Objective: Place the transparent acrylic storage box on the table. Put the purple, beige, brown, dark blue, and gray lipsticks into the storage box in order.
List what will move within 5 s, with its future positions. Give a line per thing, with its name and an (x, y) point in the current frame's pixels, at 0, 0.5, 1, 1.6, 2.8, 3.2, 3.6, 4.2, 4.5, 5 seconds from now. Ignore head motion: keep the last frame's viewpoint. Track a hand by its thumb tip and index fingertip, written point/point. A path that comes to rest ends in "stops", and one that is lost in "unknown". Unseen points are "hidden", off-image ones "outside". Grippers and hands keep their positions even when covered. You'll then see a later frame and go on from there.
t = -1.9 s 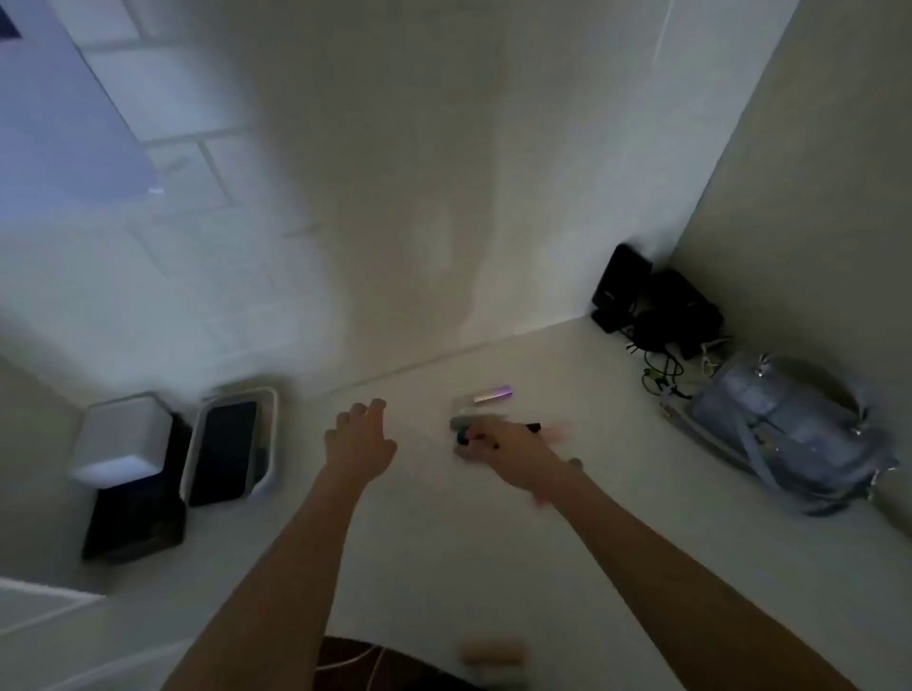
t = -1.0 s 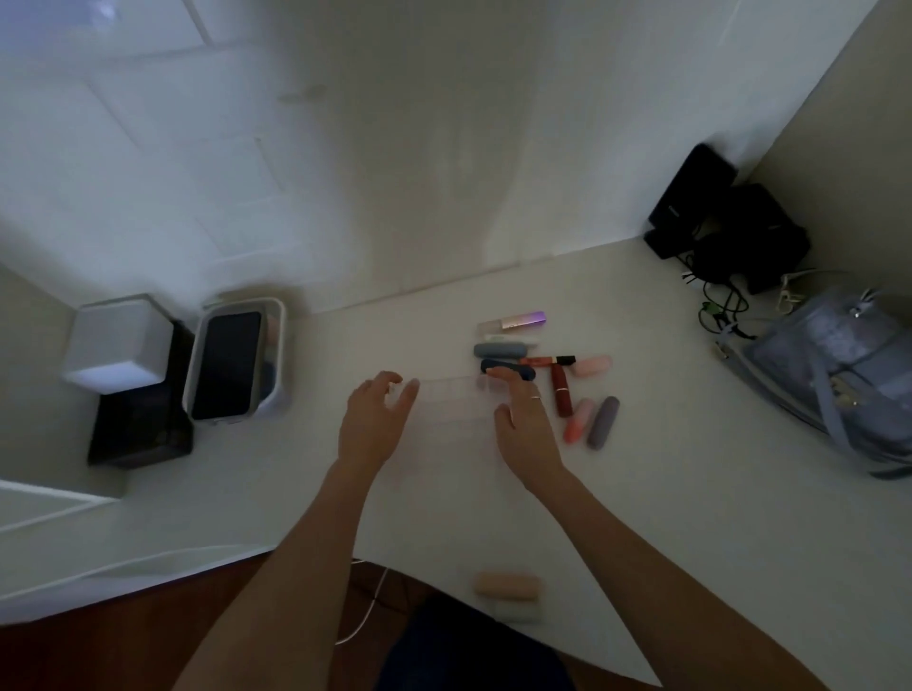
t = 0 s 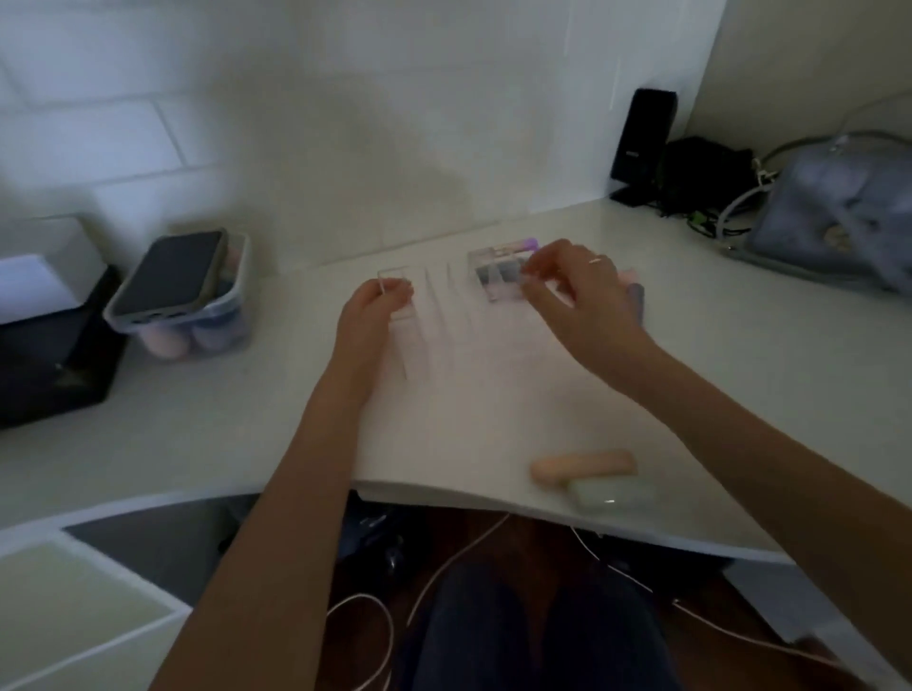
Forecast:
transparent acrylic storage box: (463, 321) (465, 322) (468, 320) (487, 322) (483, 315) (484, 313) (476, 319) (474, 317) (480, 316) (485, 313)
purple metallic lipstick: (506, 251) (506, 251) (506, 251) (506, 251) (496, 196) (442, 207) (425, 226) (429, 229) (439, 229) (439, 229)
beige lipstick: (581, 466) (545, 430) (582, 327) hidden (577, 308) stops
left hand: (408, 294)/(413, 291) (407, 297)/(405, 282) (408, 298)/(418, 286) (431, 302)/(446, 295) (426, 297)/(445, 289) (430, 287)/(447, 282) (428, 266)/(440, 262) (420, 262)/(440, 258) (429, 253)/(455, 264) (428, 277)/(455, 273)
right hand: (527, 276)/(528, 269) (551, 447)/(522, 406) (571, 334)/(572, 312) (569, 272)/(560, 276) (504, 204)/(503, 204) (438, 210)/(433, 213) (401, 249)/(436, 246) (421, 232)/(412, 226) (437, 208)/(429, 207) (559, 287)/(581, 282)

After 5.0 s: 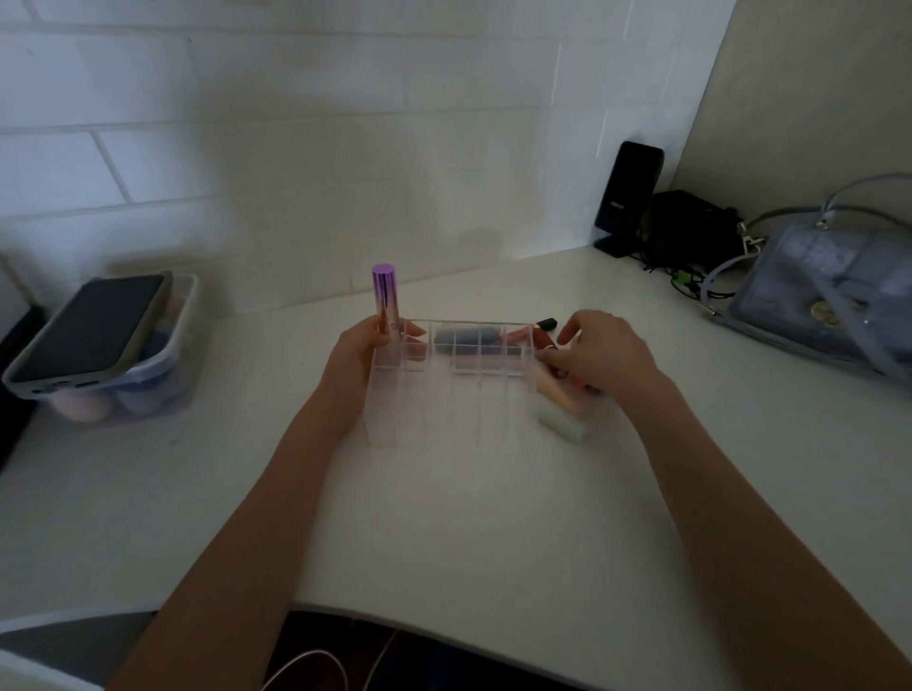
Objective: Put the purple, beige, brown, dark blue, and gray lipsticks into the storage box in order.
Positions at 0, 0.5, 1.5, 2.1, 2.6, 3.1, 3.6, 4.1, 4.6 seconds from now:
transparent acrylic storage box: (450, 385) (445, 389) (447, 394) (455, 399) (459, 391) (459, 393) (458, 393) (426, 394) (447, 393)
beige lipstick: (556, 390) (557, 396) (442, 310) (427, 320) (413, 342) stops
mauve-brown lipstick: (483, 363) (483, 363) (483, 363) (483, 363) (483, 363) (483, 363) (483, 363) (479, 360) (500, 292)
peach pink lipstick: (597, 342) (597, 342) (597, 342) (597, 342) (597, 342) (597, 342) (564, 348) hidden hidden
left hand: (390, 341)/(421, 336) (379, 347)/(416, 343) (371, 320)/(378, 295) (432, 335)/(407, 294) (436, 337)/(437, 328) (428, 330)/(428, 327) (424, 325)/(425, 330) (397, 332)/(391, 323) (411, 332)/(411, 327)
right hand: (534, 351)/(558, 346) (525, 377)/(548, 378) (476, 296)/(476, 282) (438, 298)/(448, 302) (588, 270)/(570, 265) (598, 366)/(578, 330) (573, 340)/(567, 322) (501, 356)/(495, 351) (529, 276)/(531, 281)

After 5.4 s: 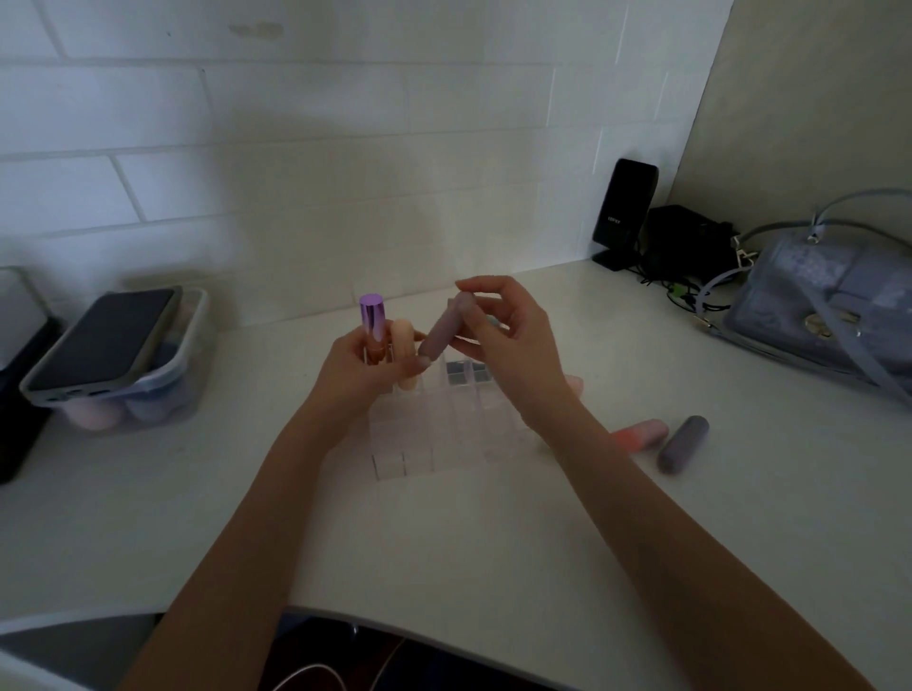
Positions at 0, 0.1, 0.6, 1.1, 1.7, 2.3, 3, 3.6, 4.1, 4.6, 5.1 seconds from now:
transparent acrylic storage box: (450, 407) (453, 408) (455, 409) (451, 407) (445, 407) (380, 413) (396, 411) (403, 410) (411, 411) (426, 412) (471, 421)
mauve-brown lipstick: (445, 329) (451, 323) (454, 325) (430, 352) (385, 357) stops
dark blue lipstick: (473, 375) (473, 375) (473, 375) (473, 375) (473, 375) (477, 373) (486, 319) (479, 313) (455, 326) (437, 357) (475, 356)
left hand: (428, 361)/(416, 360) (427, 358)/(414, 355) (421, 340)/(425, 334) (427, 363)/(422, 350) (418, 368)/(405, 366) (355, 374)/(348, 365) (370, 372)/(365, 361) (378, 372)/(370, 365) (385, 372)/(378, 367) (400, 370)/(393, 365) (441, 375)/(434, 364)
right hand: (467, 300)/(462, 290) (480, 297)/(472, 289) (485, 297)/(477, 295) (441, 334)/(420, 311) (448, 314)/(452, 290) (481, 378)/(483, 359) (499, 323)/(477, 306) (487, 331)/(487, 308) (465, 318)/(474, 286) (444, 339)/(424, 316) (485, 344)/(470, 305)

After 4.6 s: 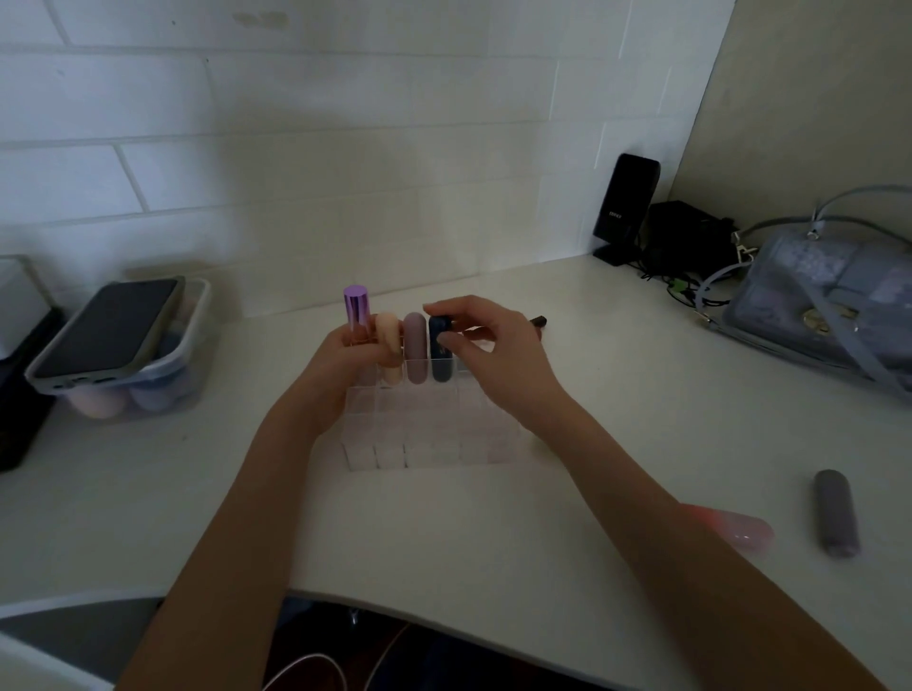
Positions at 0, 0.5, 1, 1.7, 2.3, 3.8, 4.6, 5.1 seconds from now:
transparent acrylic storage box: (429, 402) (473, 412) (505, 426) (536, 446) (536, 446) (536, 446) (522, 425) (524, 421)
dark blue lipstick: (440, 348) (480, 353) (543, 406) stops
gray lipstick: (835, 513) (835, 513) (835, 513) (771, 485) (705, 438) (528, 408) (576, 343) (550, 361)
left hand: (403, 361)/(396, 356) (444, 366)/(437, 355) (464, 348)/(431, 304) (508, 351)/(455, 312) (493, 384)/(476, 325) (496, 385)/(477, 337) (471, 365)/(433, 335) (478, 364)/(438, 334)
right hand: (447, 331)/(427, 307) (487, 335)/(473, 297) (690, 421)/(683, 365) (764, 495)/(734, 460) (699, 401)/(685, 383) (529, 429)/(529, 369) (564, 335)/(572, 285) (552, 334)/(540, 293)

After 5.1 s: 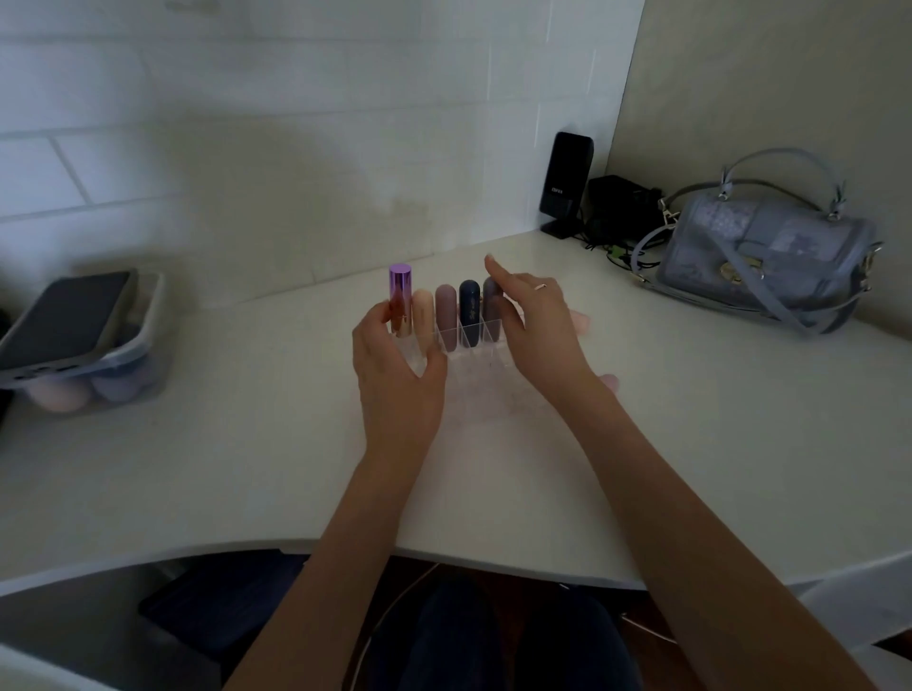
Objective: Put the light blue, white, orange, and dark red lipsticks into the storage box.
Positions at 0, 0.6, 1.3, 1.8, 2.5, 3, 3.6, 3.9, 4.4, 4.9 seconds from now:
transparent acrylic storage box: (475, 366) (476, 367) (460, 368) (431, 382) (398, 374) (370, 380) (363, 376) (383, 378) (390, 381) (391, 381)
gray lipstick: (492, 309) (394, 307) stops
light blue lipstick: hidden hidden hidden hidden (428, 339) (428, 339) (440, 277) (438, 282) (448, 280) (436, 315)
pale green lipstick: hidden hidden (570, 368) (562, 363) (552, 358) hidden hidden hidden hidden hidden
peach pink lipstick: (580, 322) (580, 322) (580, 322) (518, 346) (479, 345) stops
left hand: (433, 325)/(394, 302) (432, 328)/(394, 305) (405, 331)/(379, 297) (384, 321)/(341, 302) (348, 316)/(304, 309) (312, 320)/(266, 323) (310, 323)/(267, 321) (331, 338)/(286, 319) (338, 348)/(297, 321) (338, 349)/(297, 320)
right hand: (499, 296)/(486, 259) (527, 277)/(504, 278) (559, 393)/(558, 345) (505, 336)/(507, 322) (522, 361)/(526, 326) (455, 332)/(439, 309) (469, 252)/(462, 269) (467, 261)/(438, 256) (474, 260)/(458, 249) (459, 299)/(432, 282)

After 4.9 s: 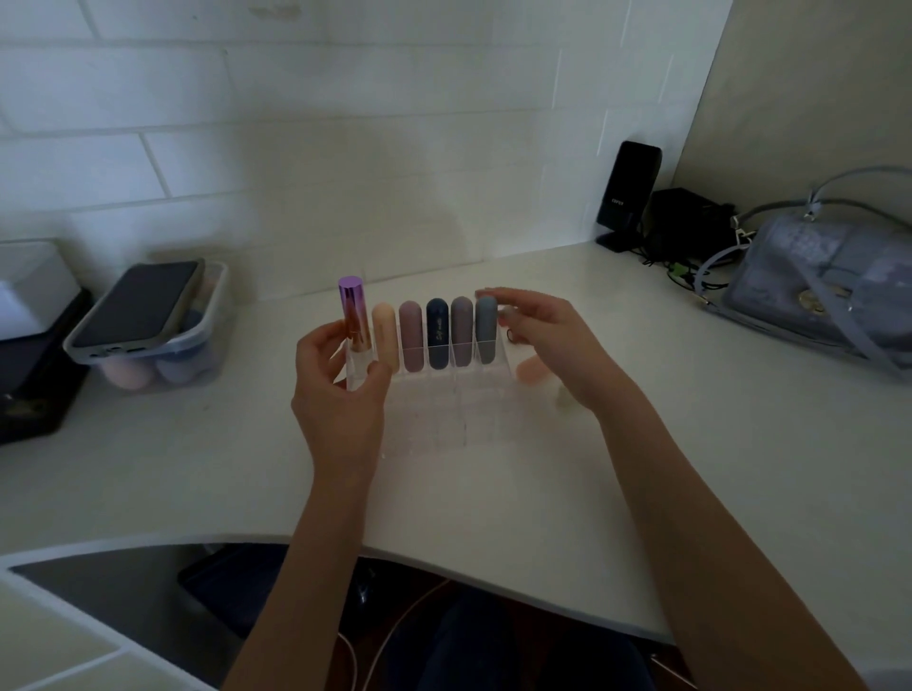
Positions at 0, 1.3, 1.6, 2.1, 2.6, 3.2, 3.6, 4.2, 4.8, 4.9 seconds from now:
transparent acrylic storage box: (435, 392) (407, 382) (404, 376) (468, 355) (477, 352) (481, 353) (480, 354) (462, 358) stops
light blue lipstick: (486, 328) (525, 287) stops
white lipstick: (476, 317) (476, 317) (474, 313) (541, 246) (407, 285) (418, 294) (420, 320) (392, 319) stops
left hand: (383, 352)/(346, 321) (354, 323)/(306, 315) (354, 319)/(310, 315) (417, 326)/(394, 293) (414, 300)/(415, 284) (413, 318)/(419, 293) (412, 330)/(416, 293) (393, 342)/(364, 292) (377, 349)/(370, 302) (384, 348)/(376, 306)
right hand: (508, 310)/(482, 291) (505, 312)/(493, 295) (492, 312)/(481, 311) (571, 238)/(573, 227) (427, 306)/(441, 293) (425, 318)/(404, 258) (433, 308)/(410, 283) (575, 300)/(546, 277) (531, 318)/(534, 316) (535, 309)/(538, 312)

